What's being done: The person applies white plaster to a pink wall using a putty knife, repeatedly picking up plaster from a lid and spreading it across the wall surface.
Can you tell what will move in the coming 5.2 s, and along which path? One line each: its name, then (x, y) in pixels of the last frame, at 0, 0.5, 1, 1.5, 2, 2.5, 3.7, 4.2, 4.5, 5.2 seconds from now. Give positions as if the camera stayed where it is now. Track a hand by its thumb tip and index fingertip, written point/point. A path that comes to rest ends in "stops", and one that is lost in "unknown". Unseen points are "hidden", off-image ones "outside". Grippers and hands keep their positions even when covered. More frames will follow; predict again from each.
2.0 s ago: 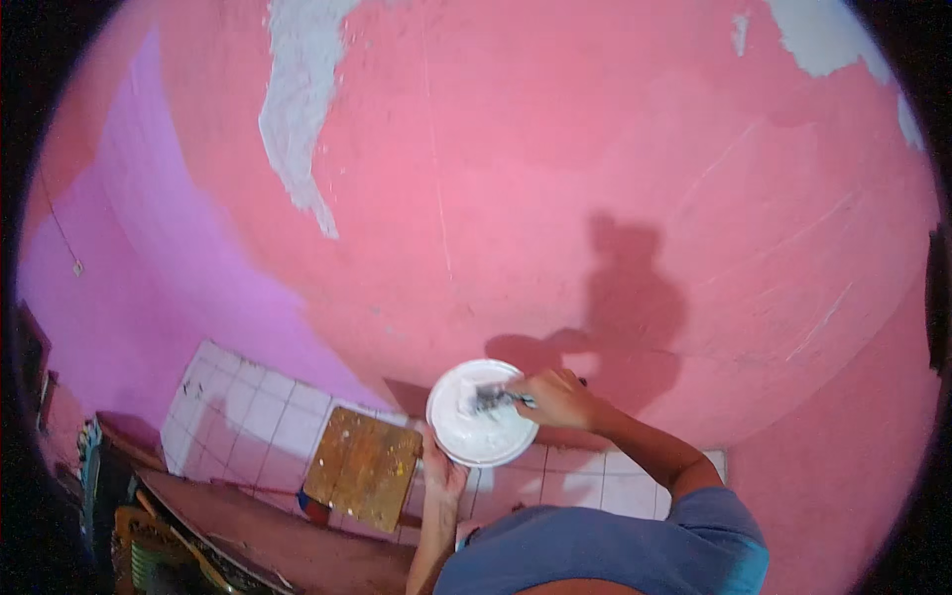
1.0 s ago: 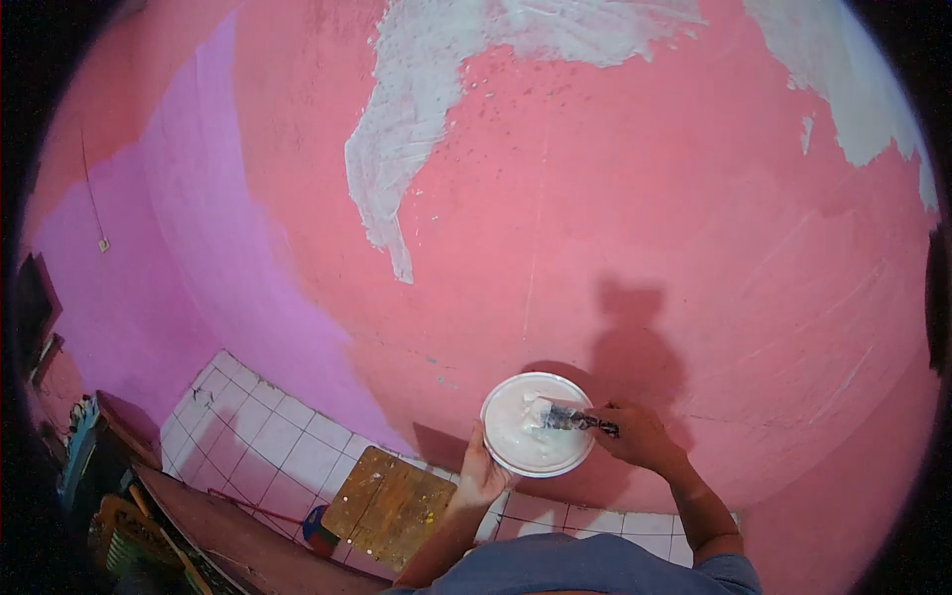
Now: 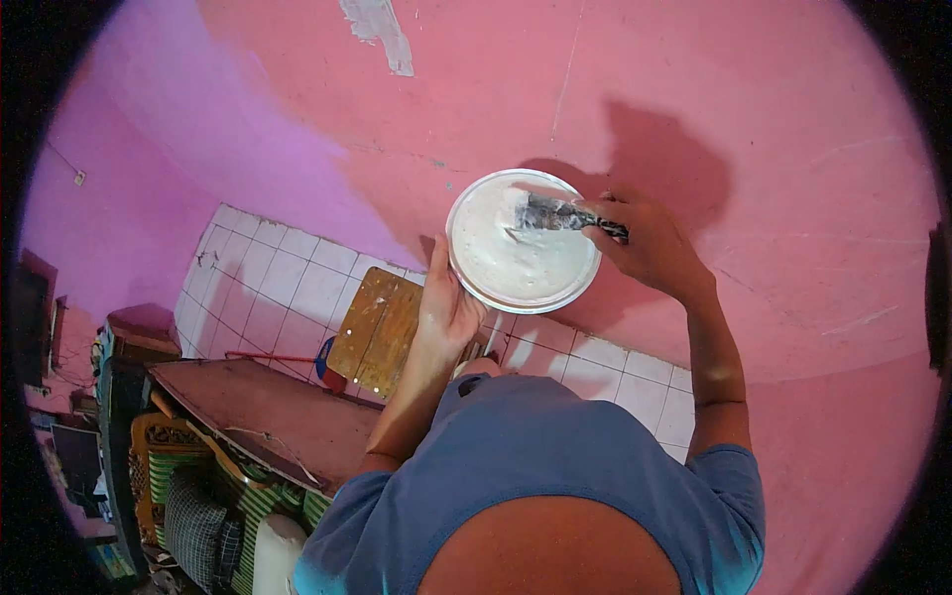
round white plastic lid with plaster: (524, 242) (524, 245) (502, 238) (481, 232) (484, 226) (495, 202) (527, 8) (528, 12) stops
putty knife with black handle: (567, 216) (571, 233) (593, 238) (520, 233) (525, 214) (554, 200) hidden hidden hidden hidden
right hand: (597, 230)/(584, 203) (604, 247)/(588, 223) (625, 250)/(614, 234) (542, 245)/(532, 224) (544, 235)/(538, 211) (593, 222)/(573, 193) unknown

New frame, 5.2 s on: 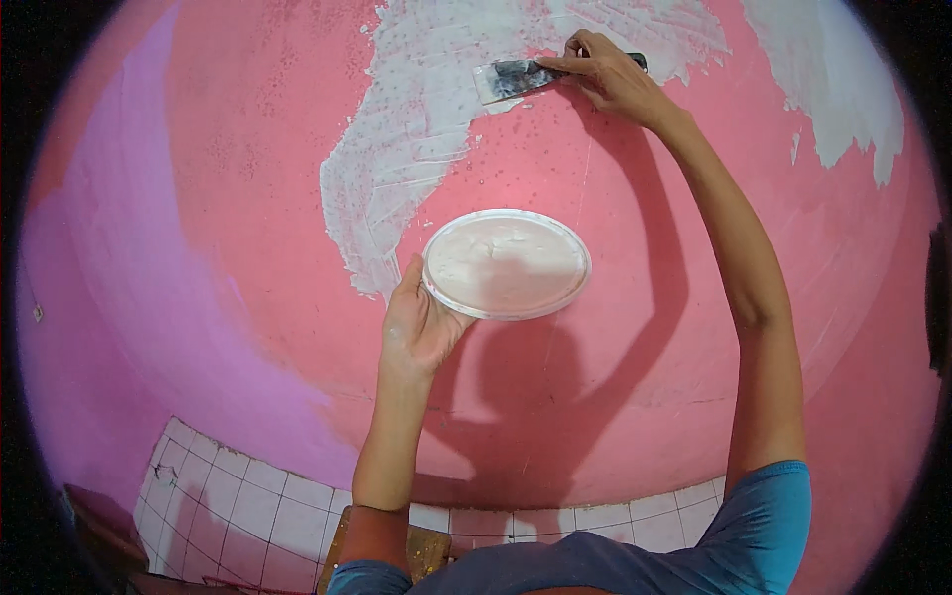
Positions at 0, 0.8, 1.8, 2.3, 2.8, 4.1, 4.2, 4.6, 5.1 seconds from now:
round white plastic lid with plaster: (506, 265) (503, 275) (506, 281) (503, 281) (504, 282) (505, 279) (501, 281) (505, 283) (514, 283)
putty knife with black handle: (538, 73) (552, 71) (546, 67) (584, 52) (580, 57) (529, 36) (566, 36) (517, 28) (522, 80)
left hand: (416, 254)/(464, 233) (416, 267)/(462, 248) (421, 269)/(464, 254) (420, 272)/(461, 254) (418, 272)/(459, 256) (420, 269)/(462, 252) (416, 272)/(457, 255) (420, 272)/(460, 253) (429, 271)/(468, 255)
right hand: (576, 78)/(546, 53) (586, 79)/(559, 58) (581, 59)/(571, 53) (604, 45)/(612, 47) (599, 50)/(619, 49) (544, 27)/(569, 18) (585, 32)/(607, 27) (541, 24)/(567, 21) (544, 69)/(563, 55)

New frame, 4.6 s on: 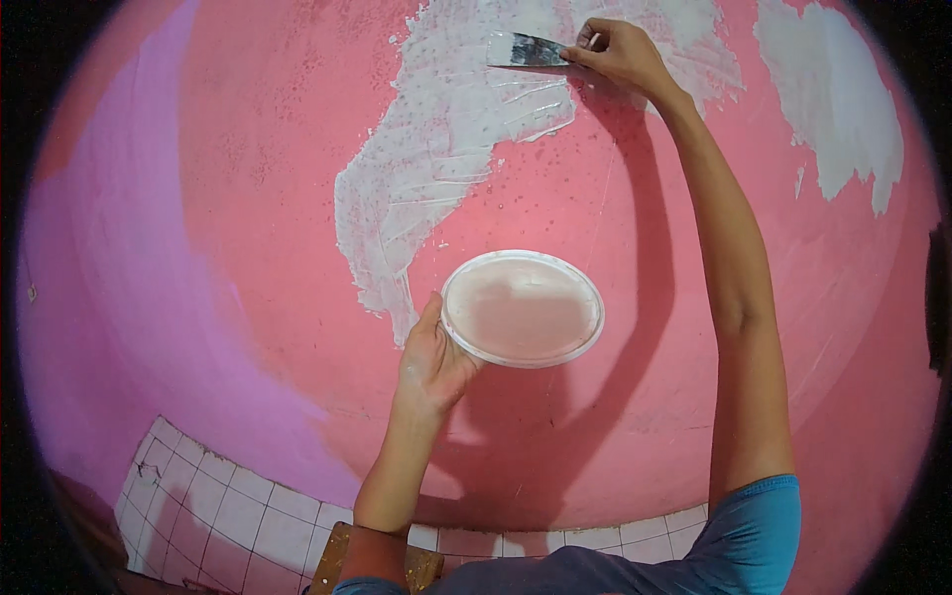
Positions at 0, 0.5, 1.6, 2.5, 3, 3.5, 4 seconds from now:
round white plastic lid with plaster: (522, 309) (531, 309) (531, 316) (508, 320) (519, 364) (523, 419) (529, 423)
putty knife with black handle: (547, 54) (549, 107) (624, 83) (583, 65) (605, 284) (612, 403) (578, 411)
left hand: (437, 293)/(479, 277) (446, 293)/(488, 279) (446, 299)/(488, 285) (422, 310)/(467, 291) (435, 351)/(475, 338) (450, 408)/(487, 401) (458, 416)/(497, 405)
right hand: (572, 52)/(596, 51) (572, 98)/(590, 85) (641, 77)/(663, 75) (609, 62)/(635, 58) (636, 284)/(635, 276) (648, 408)/(633, 397) (605, 424)/(596, 405)

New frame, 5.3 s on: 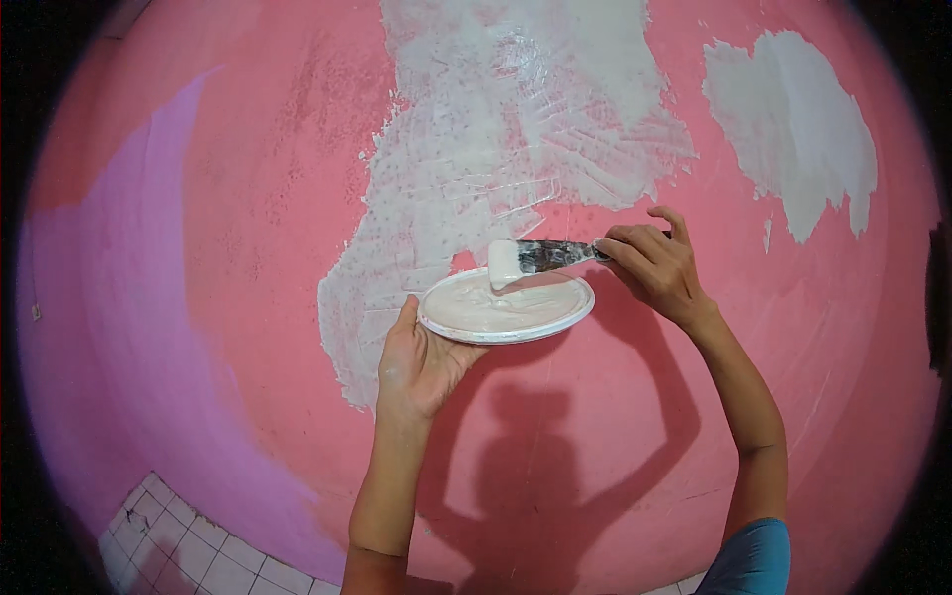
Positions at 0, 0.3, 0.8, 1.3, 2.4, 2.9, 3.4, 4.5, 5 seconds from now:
round white plastic lid with plaster: hidden (492, 296) (474, 286) hidden (502, 380) (494, 333) (490, 362) (490, 398) (491, 403)
putty knife with black handle: (562, 254) (539, 239) (528, 233) (579, 249) (548, 320) (540, 167) (540, 119) (523, 49) (511, 25)
right hand: (608, 257)/(607, 243) (590, 240)/(591, 227) (579, 238)/(580, 224) (588, 254)/(587, 235) (602, 324)/(603, 307) (598, 202)/(596, 187) (567, 146)/(566, 122) (534, 80)/(536, 58) (518, 49)/(517, 31)

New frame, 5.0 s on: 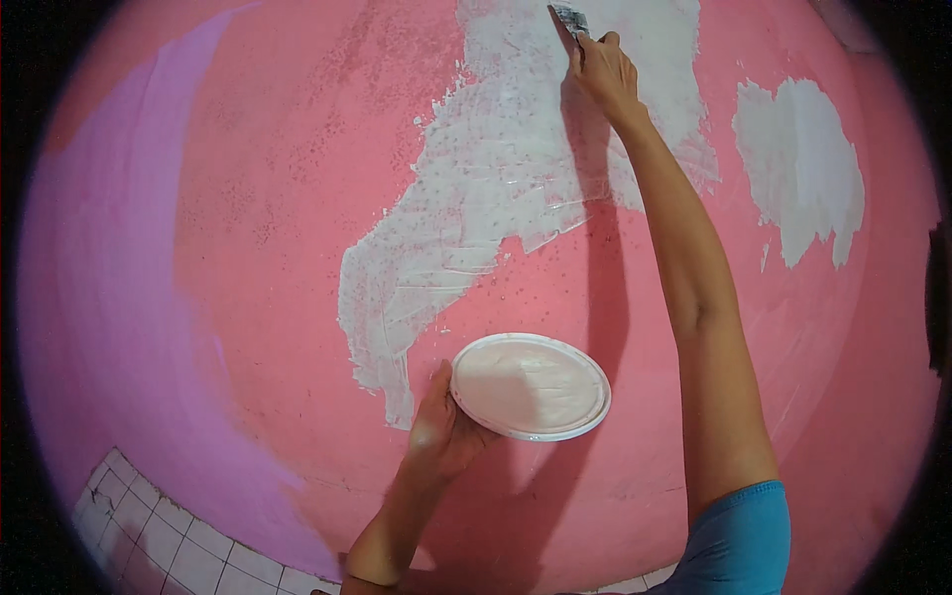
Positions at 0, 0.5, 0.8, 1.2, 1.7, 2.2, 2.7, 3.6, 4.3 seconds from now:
round white plastic lid with plaster: (530, 387) (528, 389) (525, 401) (536, 400) (533, 408) (529, 410) stops
putty knife with black handle: (576, 28) (584, 22) (574, 145) (603, 66) (599, 118) (588, 160) (596, 160) (591, 199) (583, 94)
left hand: (443, 360)/(495, 352) (439, 362)/(495, 354) (439, 373)/(487, 359) (449, 371)/(502, 358) (449, 381)/(496, 367) (447, 385)/(497, 374) (450, 393)/(498, 382) (441, 391)/(489, 379) (453, 389)/(501, 378)
right hand: (578, 52)/(578, 36) (582, 52)/(583, 35) (582, 173)/(580, 152) (604, 97)/(606, 77) (597, 159)/(600, 131) (587, 206)/(590, 176) (595, 210)/(601, 181) (598, 231)/(601, 201) (582, 114)/(588, 103)

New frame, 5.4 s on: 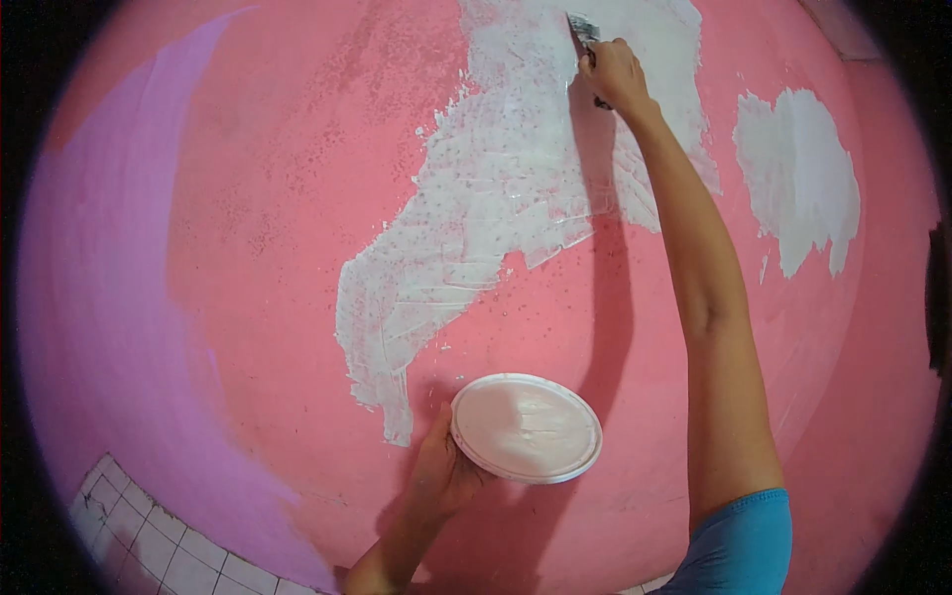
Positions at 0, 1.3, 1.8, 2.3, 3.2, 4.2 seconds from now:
round white plastic lid with plaster: (525, 428) (525, 452) (522, 451) (513, 455) (489, 533) (482, 532)
putty knife with black handle: (588, 45) (597, 242) (598, 293) (600, 280) (541, 510) (518, 544)
left hand: (444, 404)/(492, 392) (442, 434)/(490, 421) (437, 433)/(485, 419) (435, 441)/(479, 428) (424, 527)/(459, 515) (420, 527)/(455, 514)
right hand: (590, 59)/(597, 59) (606, 281)/(610, 250) (602, 322)/(606, 299) (611, 327)/(611, 303) (575, 519)/(573, 522) (546, 558)/(531, 534)

